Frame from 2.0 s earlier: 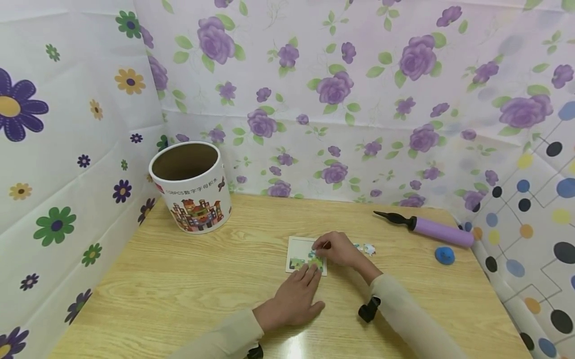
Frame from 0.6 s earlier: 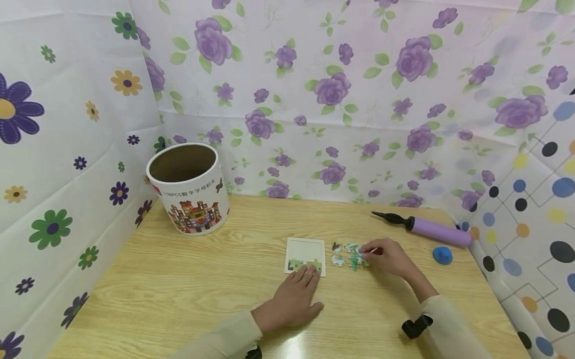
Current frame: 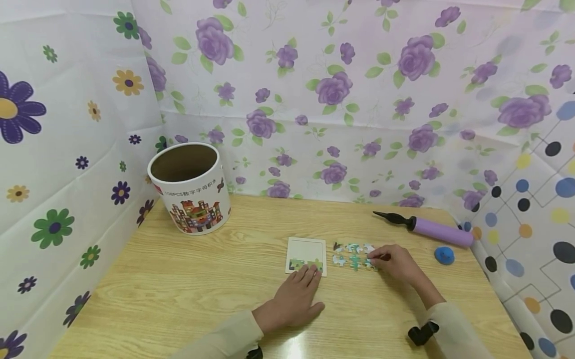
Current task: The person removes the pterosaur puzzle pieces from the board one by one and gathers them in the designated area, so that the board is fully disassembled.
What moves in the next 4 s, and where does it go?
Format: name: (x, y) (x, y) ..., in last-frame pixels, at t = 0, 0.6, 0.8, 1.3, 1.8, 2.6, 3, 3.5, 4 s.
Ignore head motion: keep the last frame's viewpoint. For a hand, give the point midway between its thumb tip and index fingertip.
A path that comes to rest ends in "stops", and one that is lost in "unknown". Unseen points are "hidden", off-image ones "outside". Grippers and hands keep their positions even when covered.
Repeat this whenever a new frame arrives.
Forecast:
green corner puzzle piece with dark mark: (296, 264) (296, 264) (296, 264) (296, 264) (296, 264) (295, 264) (295, 264) (295, 264) (310, 260)
right hand: (364, 257) (362, 256) (359, 251) (330, 245) (302, 246) (290, 255) (290, 256) (291, 254) (307, 248)

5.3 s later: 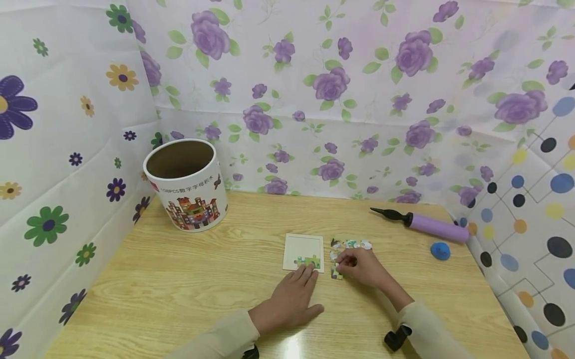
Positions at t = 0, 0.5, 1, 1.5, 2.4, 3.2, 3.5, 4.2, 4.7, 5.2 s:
light green edge puzzle piece: (303, 261) (303, 261) (303, 261) (303, 261) (302, 261) (316, 256) (333, 260) (353, 271) stops
right hand: (332, 264) (331, 264) (324, 257) (305, 249) (296, 256) (313, 247) (326, 250) (347, 262) stops

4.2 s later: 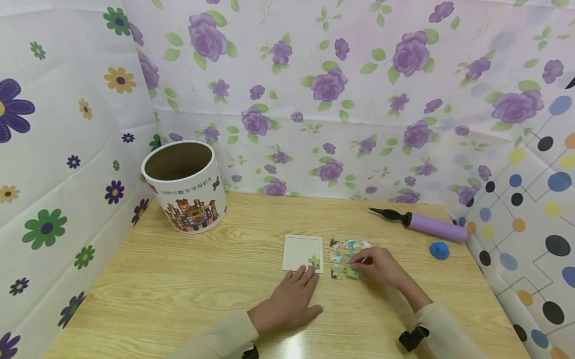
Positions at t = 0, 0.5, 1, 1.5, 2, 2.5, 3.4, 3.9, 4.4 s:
yellow-green corner puzzle piece: (314, 261) (314, 261) (314, 261) (314, 261) (314, 261) (316, 260) (353, 267) (369, 273) (372, 278)
right hand: (346, 262) (346, 266) (345, 266) (329, 250) (309, 253) (311, 251) (347, 255) (364, 261) (367, 267)

